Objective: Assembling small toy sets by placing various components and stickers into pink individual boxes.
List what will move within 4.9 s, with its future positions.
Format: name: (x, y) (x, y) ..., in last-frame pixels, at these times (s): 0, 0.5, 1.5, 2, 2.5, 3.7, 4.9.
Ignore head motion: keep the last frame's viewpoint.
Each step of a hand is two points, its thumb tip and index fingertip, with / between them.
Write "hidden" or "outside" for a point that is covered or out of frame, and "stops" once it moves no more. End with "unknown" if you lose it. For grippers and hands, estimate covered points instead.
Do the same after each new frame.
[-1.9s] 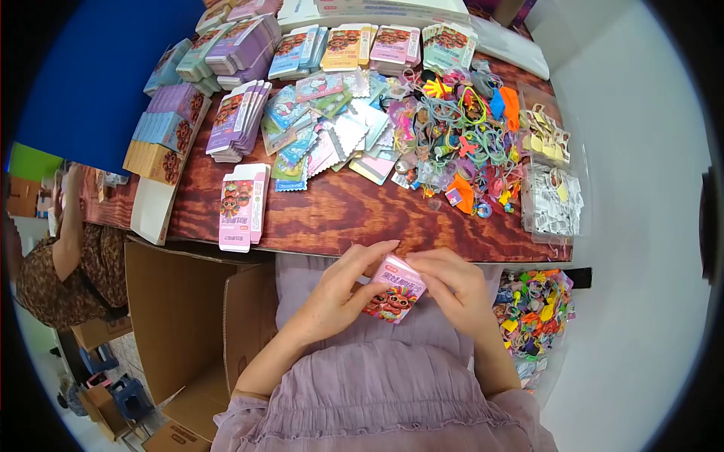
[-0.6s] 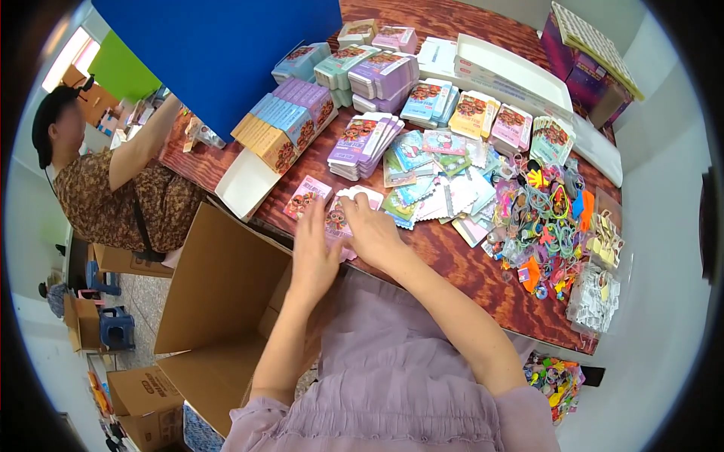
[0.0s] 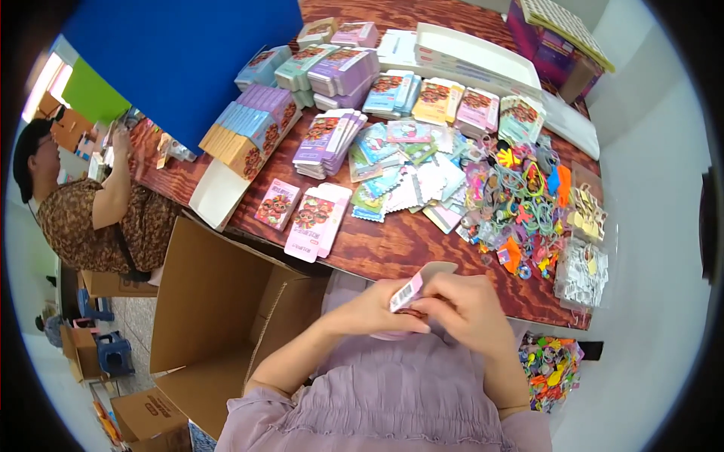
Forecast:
pink toy box: (412, 296) (447, 299) (458, 303) (450, 308) (445, 309) (388, 265) (417, 278)
Hello Kitty card packet: (408, 131) (408, 131) (408, 131) (408, 131) (408, 131) (408, 131) (456, 255)
left hand: (420, 333)/(433, 297) (439, 310)/(453, 292) (426, 305)/(442, 274) (427, 308)/(433, 268) (422, 311)/(430, 263) (392, 296)/(381, 245) (395, 283)/(420, 258)
right hand: (426, 303)/(426, 300) (469, 296)/(469, 269) (464, 294)/(473, 283) (456, 290)/(459, 288) (458, 303)/(455, 290) (431, 156)/(437, 150) (478, 279)/(477, 268)

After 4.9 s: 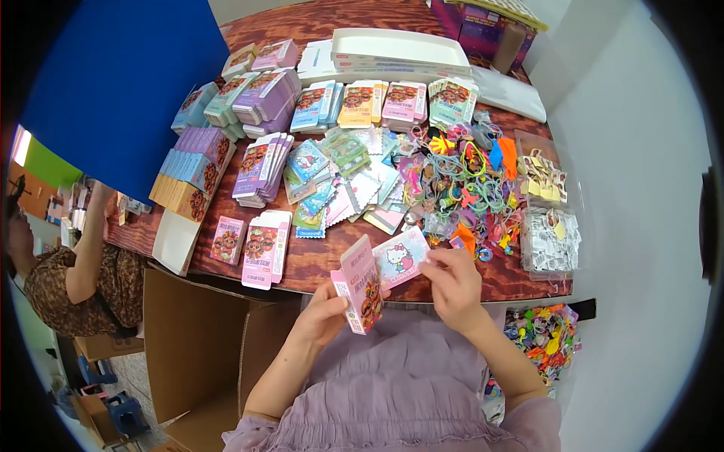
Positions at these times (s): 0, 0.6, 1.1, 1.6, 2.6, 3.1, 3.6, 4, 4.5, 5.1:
pink toy box: (360, 289) (357, 283) (359, 285) (365, 279) (365, 275) (366, 281) (374, 276) (366, 281) (373, 278) (378, 275)
Hello Kitty card packet: (399, 257) (411, 267) (392, 274) (383, 274) (370, 273) (371, 278) (380, 272) hidden hidden hidden
green bracelet with red charm: (472, 197) (472, 197) (472, 197) (472, 197) (479, 190) (497, 196) (422, 253) (385, 263) (391, 268) (394, 272)
left hand: (342, 297)/(369, 266) (367, 306)/(352, 257) (360, 303)/(350, 258) (361, 297)/(352, 253) (366, 301)/(351, 252) (369, 306)/(356, 258) (377, 299)/(362, 256) stops
right hand: (432, 274)/(426, 265) (434, 266)/(433, 262) (408, 264)/(412, 267) (381, 283)/(386, 278) (486, 191)/(484, 182) (513, 185)/(510, 179) (430, 222)/(402, 231) (376, 271)/(366, 256) (389, 266)/(390, 245) (408, 267)/(410, 256)

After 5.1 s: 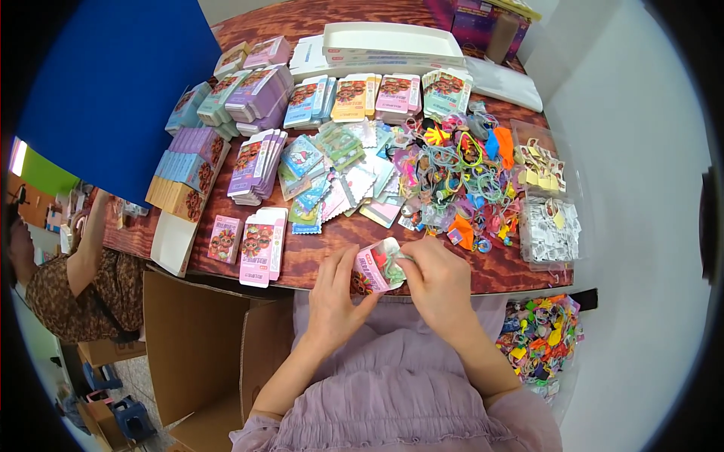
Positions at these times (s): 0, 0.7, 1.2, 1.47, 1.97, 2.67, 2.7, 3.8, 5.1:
pink toy box: (376, 269) (365, 271) (375, 269) (387, 271) (389, 270) (395, 273) (395, 272) (409, 271) (384, 275)
green bracelet with red charm: (390, 266) (364, 268) hidden hidden hidden hidden hidden hidden hidden
yellow sticker and small white packet: hidden hidden hidden hidden (559, 212) (566, 219) (568, 221) (493, 260) (385, 280)
left hand: (373, 292)/(355, 246) (375, 296)/(351, 253) (382, 294)/(362, 248) (390, 300)/(375, 250) (393, 300)/(380, 249) (396, 302)/(388, 251) (394, 300)/(388, 250) (406, 297)/(393, 251) (393, 299)/(365, 249)
right hand: (405, 261)/(407, 249) (418, 265)/(419, 256) (446, 281)/(450, 269) (554, 208)/(554, 209) (555, 209)/(556, 208) (556, 219)/(561, 217) (563, 220)/(568, 218) (482, 259)/(487, 247) (394, 299)/(400, 285)

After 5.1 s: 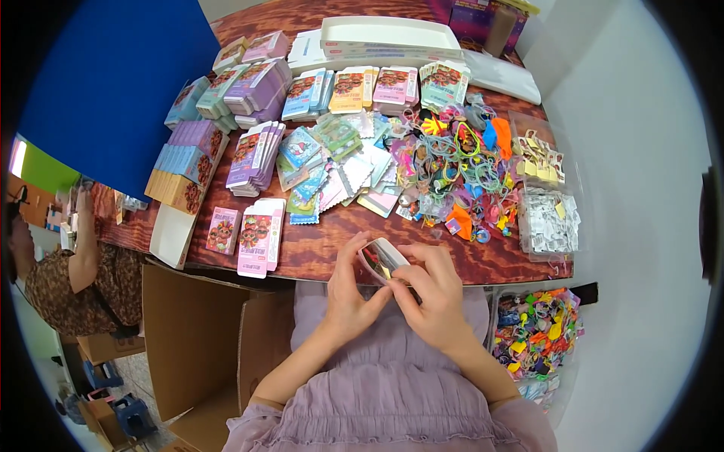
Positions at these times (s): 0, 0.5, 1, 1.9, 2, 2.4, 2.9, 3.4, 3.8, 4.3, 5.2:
pink toy box: (382, 263) (379, 268) (401, 270) (400, 290) (401, 291) (409, 299) (406, 305) (403, 309) (409, 311) (406, 311) (394, 259)
left hand: (391, 288)/(364, 238) (391, 286)/(359, 242) (397, 292)/(376, 248) (388, 298)/(379, 256) (388, 300)/(381, 257) (394, 305)/(389, 252) (394, 311)/(390, 258) (392, 312)/(396, 270) (397, 316)/(403, 273) (396, 313)/(403, 273) (399, 290)/(373, 237)
right hand: (392, 287)/(398, 273) (385, 292)/(397, 273) (418, 272)/(433, 249) (415, 281)/(412, 266) (413, 277)/(414, 270) (426, 277)/(425, 274) (425, 290)/(422, 284) (417, 301)/(415, 284) (418, 292)/(417, 285) (423, 300)/(418, 289) (404, 248)/(409, 224)

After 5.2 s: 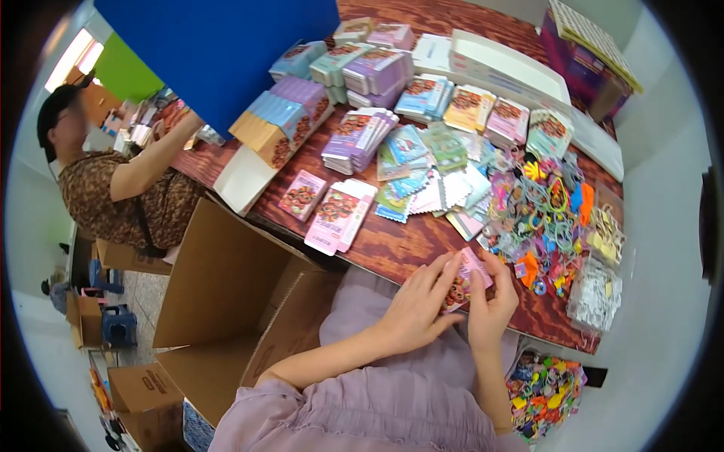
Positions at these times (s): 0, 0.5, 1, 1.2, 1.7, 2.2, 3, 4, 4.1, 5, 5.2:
pink toy box: (464, 280) (301, 187) (293, 190) stops
pink toy box: (339, 216) (339, 216) (348, 204) (347, 204) (415, 264) (421, 300) (443, 307) (437, 323) (435, 321) (422, 251) (436, 267)
left hand: (456, 310)/(455, 253) (304, 201)/(279, 161) (360, 232)/(331, 188) (357, 233)/(327, 186) (413, 297)/(393, 241) (428, 337)/(443, 290) (420, 303)/(428, 272) (421, 317)/(432, 277) (419, 314)/(431, 274) (417, 282)/(413, 227) (420, 286)/(428, 238)
right hand: (475, 273)/(486, 253) (449, 272)/(444, 264) (449, 274)/(444, 270) (447, 275)/(444, 270) (431, 273)/(429, 268) (430, 311)/(432, 293) (465, 296)/(481, 276) (459, 303)/(461, 299) (456, 311)/(456, 302) (494, 242)/(490, 241) (547, 191)/(551, 187)

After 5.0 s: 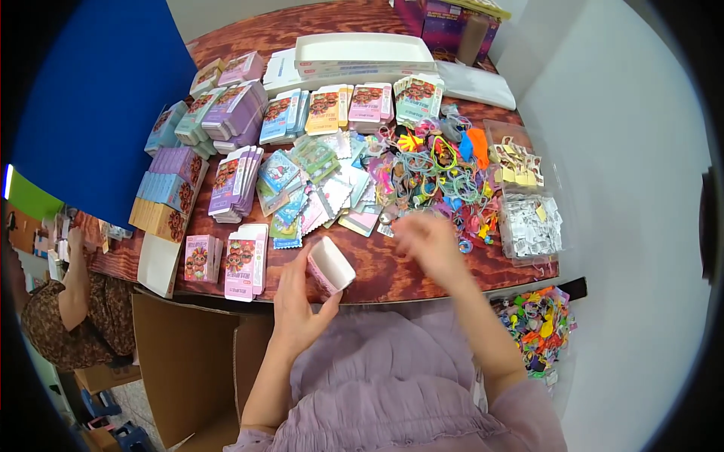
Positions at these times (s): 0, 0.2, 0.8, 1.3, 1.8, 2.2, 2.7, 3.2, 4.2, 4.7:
pink toy box: (328, 268) (350, 276) (337, 283) (347, 288) (325, 292) (323, 289) (321, 292) (322, 295) (373, 352) (361, 357)
light blue bracelet: hidden (431, 154) (462, 221) (452, 265) hidden hidden hidden hidden hidden hidden
pastel card packet: hidden hidden hidden hidden hidden hidden (352, 182) (373, 184) (383, 304) hidden
left hand: (338, 298)/(310, 250) (344, 299)/(328, 254) (341, 309)/(317, 261) (347, 313)/(327, 267) (328, 317)/(306, 270) (329, 314)/(305, 267) (329, 318)/(304, 274) (332, 320)/(304, 276) (378, 385)/(364, 328) (353, 382)/(360, 329)
right hand: (397, 228)/(395, 228) (433, 155)/(436, 150) (476, 206)/(464, 204) (445, 237)/(447, 246) (339, 199)/(357, 186) (344, 200)/(363, 191) (343, 216)/(340, 188) (382, 201)/(385, 180) (396, 320)/(409, 301) (366, 334)/(368, 317)

